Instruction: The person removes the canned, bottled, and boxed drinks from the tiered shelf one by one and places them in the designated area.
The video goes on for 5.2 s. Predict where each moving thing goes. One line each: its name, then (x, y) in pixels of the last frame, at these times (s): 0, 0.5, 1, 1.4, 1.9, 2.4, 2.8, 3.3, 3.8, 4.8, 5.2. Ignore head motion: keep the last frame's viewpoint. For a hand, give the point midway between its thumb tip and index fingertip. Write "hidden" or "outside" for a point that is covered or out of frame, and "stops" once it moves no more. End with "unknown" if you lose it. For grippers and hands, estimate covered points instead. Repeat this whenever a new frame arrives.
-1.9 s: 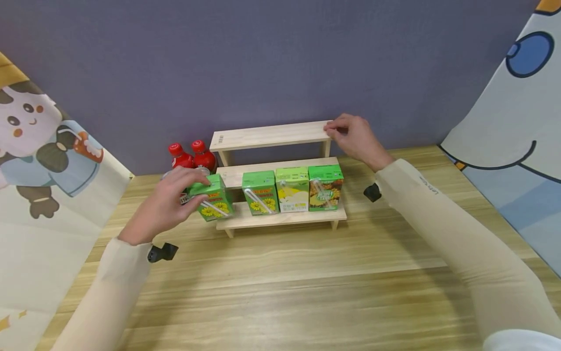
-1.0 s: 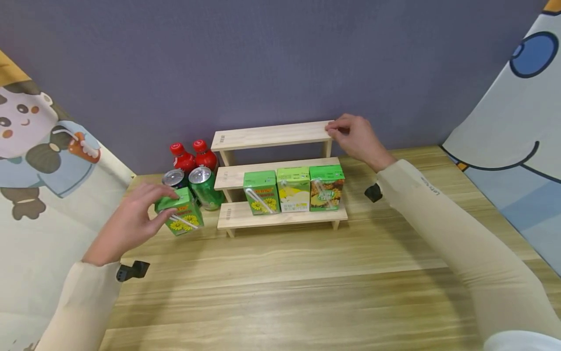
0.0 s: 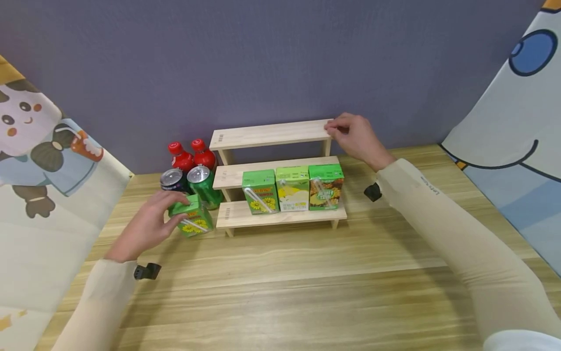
green chrysanthemum tea carton: (260, 192) (260, 192) (260, 192) (260, 192) (260, 192) (260, 192) (260, 192) (261, 192) (261, 192) (209, 184) (182, 188)

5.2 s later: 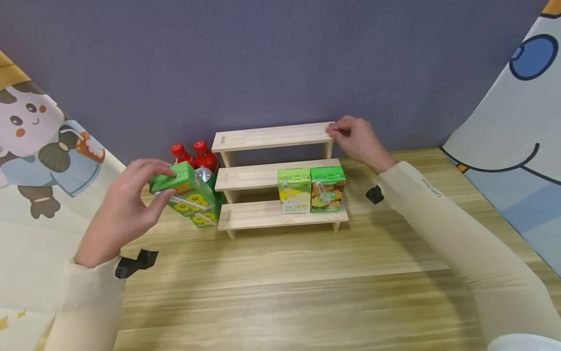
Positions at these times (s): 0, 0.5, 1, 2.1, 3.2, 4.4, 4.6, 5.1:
green chrysanthemum tea carton: (185, 190) (155, 201) (151, 217) (171, 214) (175, 210) (171, 207) stops
left hand: (171, 186) (144, 199) (136, 215) (164, 212) (170, 208) (237, 196) (253, 194) (288, 188)

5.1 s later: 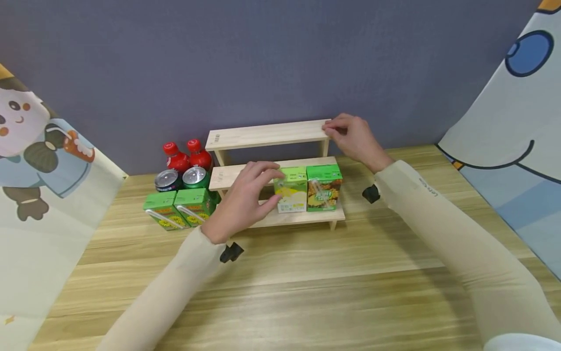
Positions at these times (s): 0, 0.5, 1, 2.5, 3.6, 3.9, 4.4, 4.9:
lime, yellow and white drink carton: (291, 189) (292, 189) (291, 189) (248, 195) (180, 232) (181, 238) (184, 235) (186, 228)
left hand: (284, 187) (291, 183) (291, 182) (239, 192) (166, 233) (170, 237) (176, 234) (179, 226)

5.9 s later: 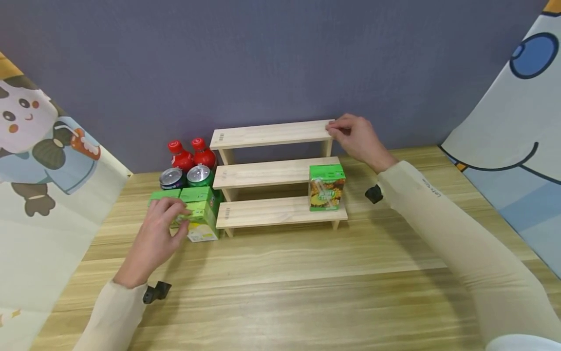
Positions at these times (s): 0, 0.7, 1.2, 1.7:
left hand: (186, 220) (220, 201) (267, 185) (307, 178)

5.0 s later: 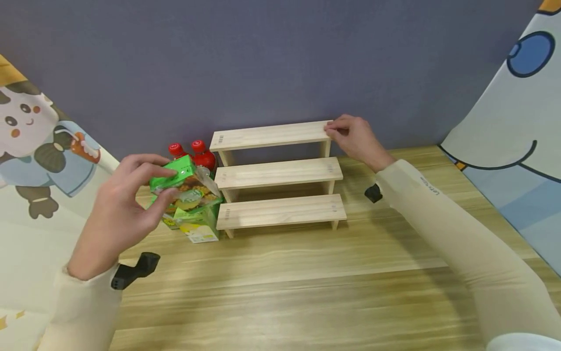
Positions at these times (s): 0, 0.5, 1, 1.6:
green and brown lemon tea carton: (188, 190) (146, 212) (133, 223) (154, 234)
left hand: (175, 187) (135, 209) (116, 224) (139, 235)

